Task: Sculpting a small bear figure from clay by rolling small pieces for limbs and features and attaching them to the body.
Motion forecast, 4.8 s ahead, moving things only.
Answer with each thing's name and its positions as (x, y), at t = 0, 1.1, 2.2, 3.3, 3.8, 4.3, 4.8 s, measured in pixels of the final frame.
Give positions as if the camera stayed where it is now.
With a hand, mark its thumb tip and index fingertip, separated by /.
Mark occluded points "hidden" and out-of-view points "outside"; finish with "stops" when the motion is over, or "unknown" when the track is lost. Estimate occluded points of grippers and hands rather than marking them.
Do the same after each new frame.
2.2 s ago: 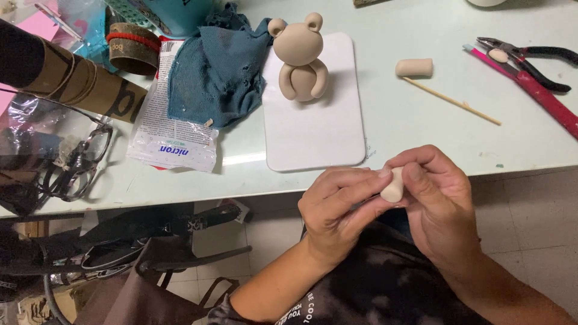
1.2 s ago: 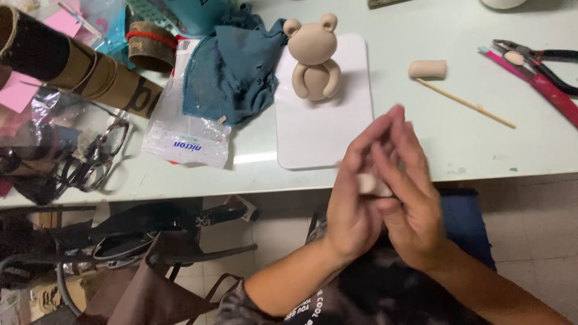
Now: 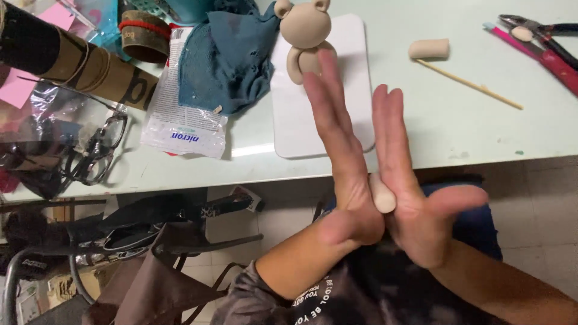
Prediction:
beige clay limb piece: (382, 193) (376, 168) (412, 111) (401, 138) (393, 141) (381, 153) (380, 156)
left hand: (327, 132)/(413, 108) (307, 123)/(380, 81) (332, 164)/(328, 155) (388, 159)/(374, 121) (383, 159)/(358, 128) (380, 168)/(368, 142) (384, 172)/(362, 157)
right hand: (484, 196)/(387, 92) (401, 175)/(394, 160) (425, 116)/(412, 103) (420, 150)/(422, 130) (405, 147)/(411, 130) (390, 157)/(396, 133) (409, 143)/(377, 140)

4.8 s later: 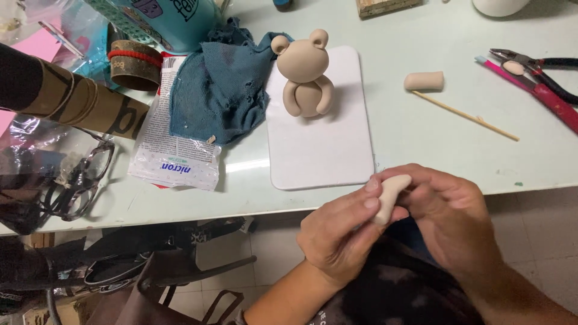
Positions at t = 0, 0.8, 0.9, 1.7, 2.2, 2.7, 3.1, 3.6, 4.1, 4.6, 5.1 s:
beige clay limb piece: (389, 197) (400, 202) (401, 200) (393, 195) (339, 192) (262, 131) (272, 118) (277, 120) (274, 115) (285, 118) (285, 121)
left hand: (395, 215)/(373, 202) (393, 230)/(390, 221) (396, 233)/(393, 223) (382, 217)/(378, 204) (322, 212)/(318, 200) (265, 145)/(261, 136) (274, 130)/(269, 126) (292, 140)/(258, 101) (284, 136)/(258, 104) (296, 142)/(270, 101) (296, 148)/(273, 106)
right hand: (420, 184)/(383, 176) (422, 189)/(385, 171) (417, 184)/(387, 176) (401, 174)/(376, 173) (347, 173)/(339, 172) (355, 130)/(365, 85) (344, 133)/(353, 77) (331, 148)/(348, 78) (316, 133)/(328, 79) (319, 134)/(326, 92) (322, 123)/(324, 91)

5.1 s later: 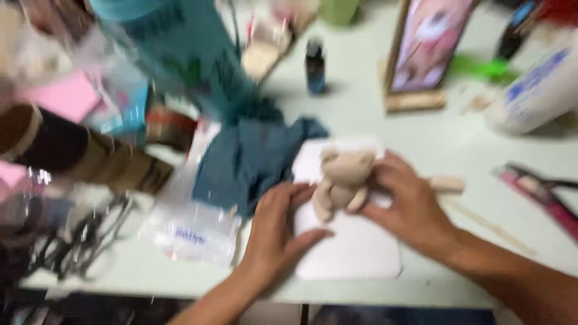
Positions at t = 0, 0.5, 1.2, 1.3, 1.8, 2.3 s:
left hand: (329, 235)/(308, 187) (333, 234)/(313, 184) (329, 237)/(309, 180) (330, 237)/(308, 180) (334, 239)/(307, 176) (336, 242)/(311, 174)

